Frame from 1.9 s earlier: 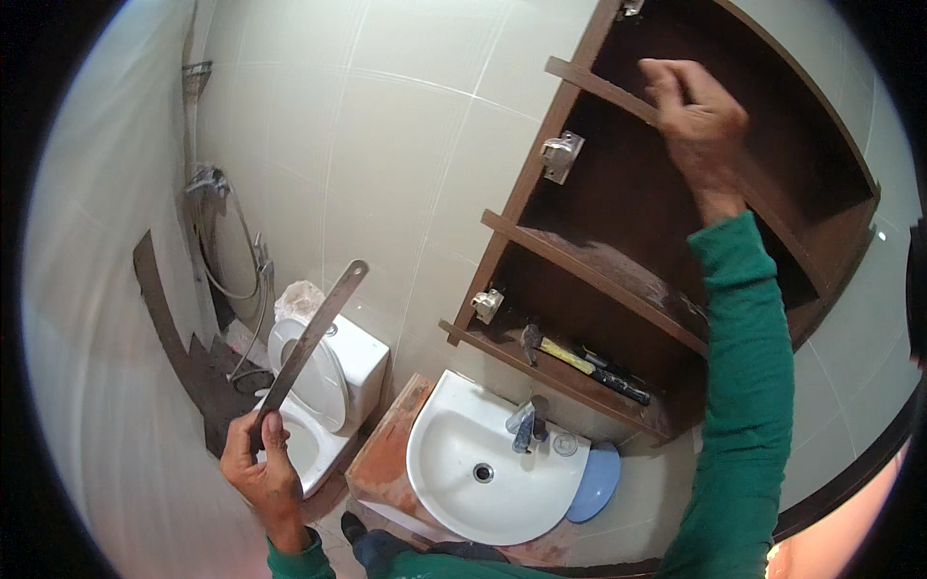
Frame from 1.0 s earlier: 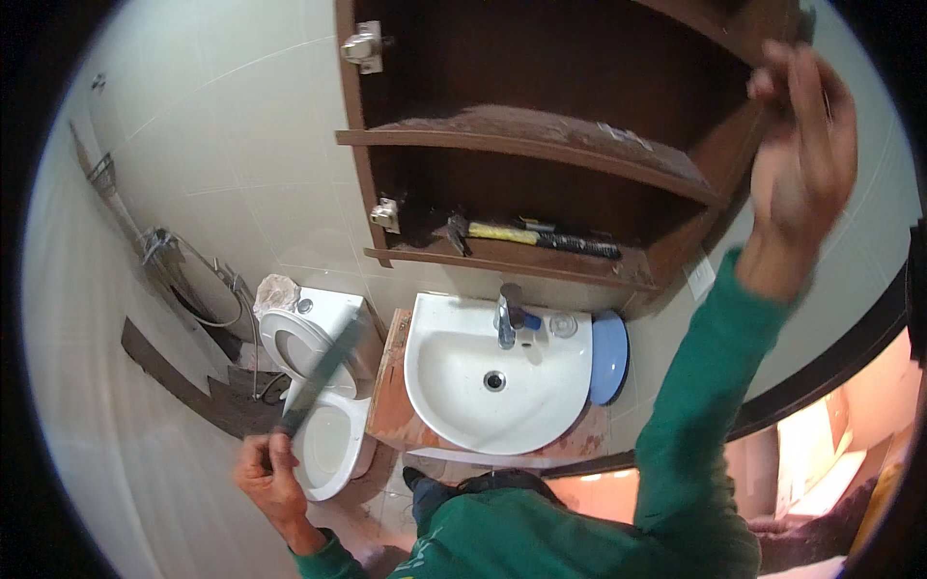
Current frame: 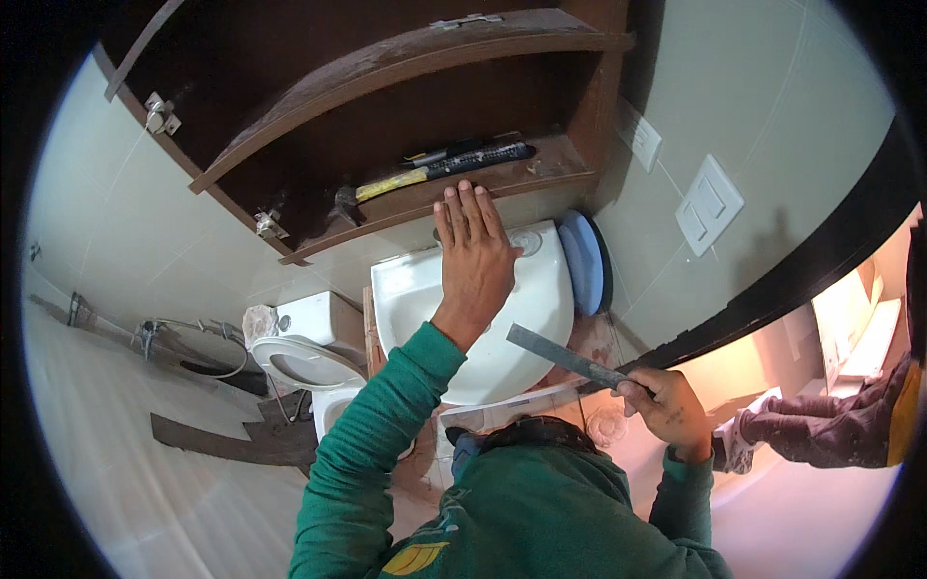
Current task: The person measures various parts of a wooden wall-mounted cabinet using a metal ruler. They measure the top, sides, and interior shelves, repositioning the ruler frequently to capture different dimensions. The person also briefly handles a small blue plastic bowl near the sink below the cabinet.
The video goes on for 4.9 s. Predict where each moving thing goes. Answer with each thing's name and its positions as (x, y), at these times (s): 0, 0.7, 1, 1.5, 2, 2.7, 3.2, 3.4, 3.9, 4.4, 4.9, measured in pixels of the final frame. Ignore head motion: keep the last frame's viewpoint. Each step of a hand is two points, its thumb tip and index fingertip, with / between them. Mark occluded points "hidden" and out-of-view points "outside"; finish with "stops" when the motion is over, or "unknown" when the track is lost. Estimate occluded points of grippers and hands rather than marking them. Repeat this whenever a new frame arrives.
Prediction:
metal ruler: (568, 359) (590, 345) (568, 337) (559, 345) (633, 299) (600, 318) (533, 331) (480, 389) (442, 249) (473, 227) (489, 213)
left hand: (518, 252)/(481, 191) (502, 237)/(503, 184) (437, 251)/(437, 197) (468, 237)/(444, 190) (558, 213)/(554, 168) (460, 264)/(461, 254) (481, 372)/(491, 373) (449, 368)/(462, 364) (405, 248)/(408, 206) (443, 252)/(448, 193) (454, 239)/(468, 178)
right hand: (621, 388)/(622, 390) (632, 379)/(634, 387) (606, 368)/(616, 372) (601, 375)/(607, 377) (655, 352)/(648, 363) (608, 383)/(590, 375) (495, 415)/(511, 395) (483, 432)/(502, 382) (469, 310)/(484, 267) (485, 269)/(503, 240) (504, 252)/(519, 225)

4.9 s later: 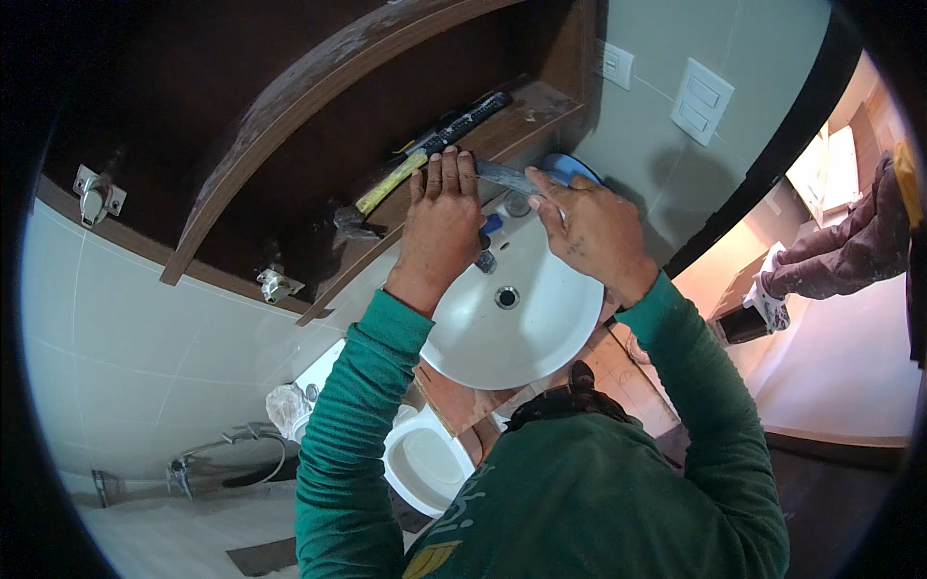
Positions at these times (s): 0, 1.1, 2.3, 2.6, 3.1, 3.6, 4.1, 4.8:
metal ruler: (504, 177) (521, 164) (504, 180) (530, 160) (581, 120) (550, 150) (575, 119) (572, 125)
left hand: (471, 219)/(466, 151) (476, 210)/(480, 137) (462, 227)/(468, 148) (479, 210)/(488, 133) (532, 167)/(536, 98) (498, 193)/(510, 123) (527, 161)/(533, 97) (522, 160)/(531, 100)
right hand: (541, 205)/(540, 176) (555, 191)/(553, 164) (548, 206)/(545, 176) (559, 187)/(558, 159) (606, 143)/(603, 126) (581, 182)/(579, 155) (599, 145)/(597, 127) (598, 151)/(599, 146)

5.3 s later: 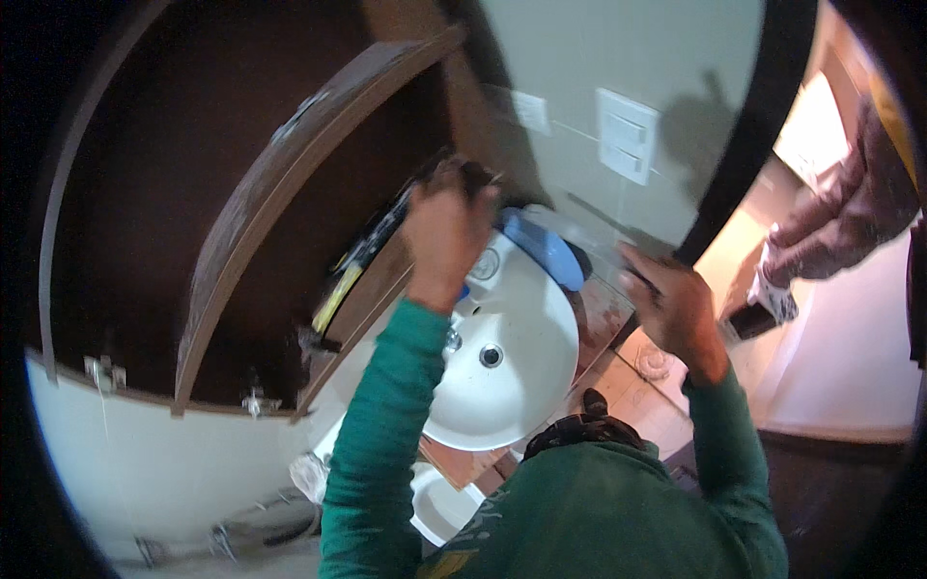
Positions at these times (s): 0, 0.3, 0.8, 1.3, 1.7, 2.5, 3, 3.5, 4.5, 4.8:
metal ruler: (587, 242) (696, 244) (747, 194) (691, 204) (648, 201) (597, 210) (562, 223) (534, 268) (431, 329) (404, 349)
claw hammer with yellow and black handle: (355, 268) (355, 268) (355, 268) (355, 268) (355, 268) (413, 239) (432, 215) stops
left hand: (477, 195)/(457, 170) (519, 183)/(509, 168) (585, 296)/(553, 239) (473, 289)/(441, 233) (425, 348)/(384, 308) (368, 294)/(356, 303) (409, 287)/(346, 270) (375, 386)/(311, 367) (452, 385)/(456, 372) (428, 396)/(437, 395)
right hand: (629, 282)/(624, 247) (714, 298)/(716, 271) (745, 277)/(741, 242) (705, 280)/(701, 249) (672, 268)/(664, 243) (629, 268)/(623, 247) (600, 282)/(595, 256) (570, 326)/(562, 307) (477, 348)/(465, 329) (434, 340)/(387, 319)

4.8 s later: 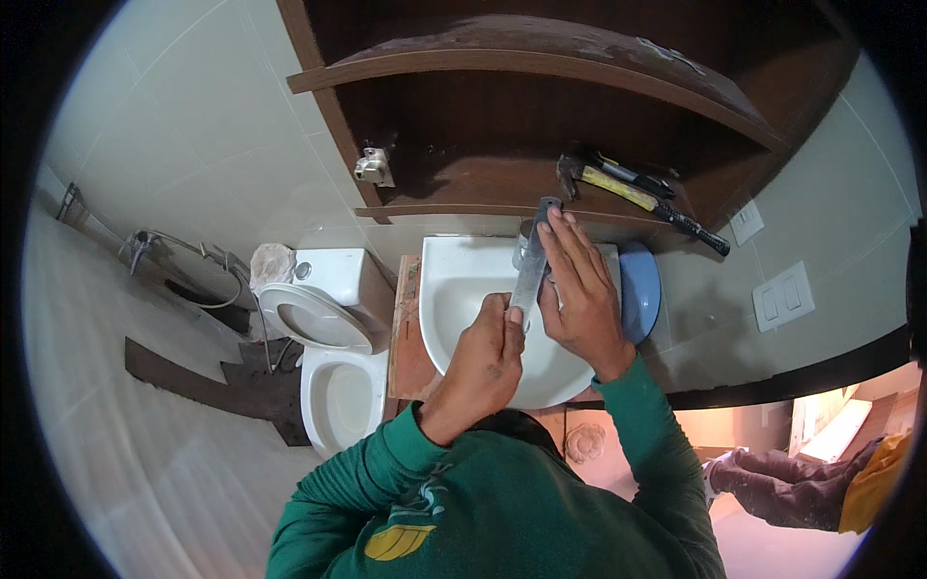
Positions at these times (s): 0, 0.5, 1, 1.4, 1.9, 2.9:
metal ruler: (533, 261) (514, 264) (447, 255) (502, 246) (412, 257) (412, 259)
left hand: (519, 312)/(515, 317) (492, 293)/(488, 296) (428, 305)/(425, 308) (474, 279)/(480, 285) (388, 285)/(398, 306) (396, 298)/(413, 312)
right hand: (555, 277)/(549, 228) (545, 248)/(536, 203) (501, 250)/(496, 203) (521, 219)/(533, 189) (434, 227)/(448, 194) (427, 235)/(437, 195)

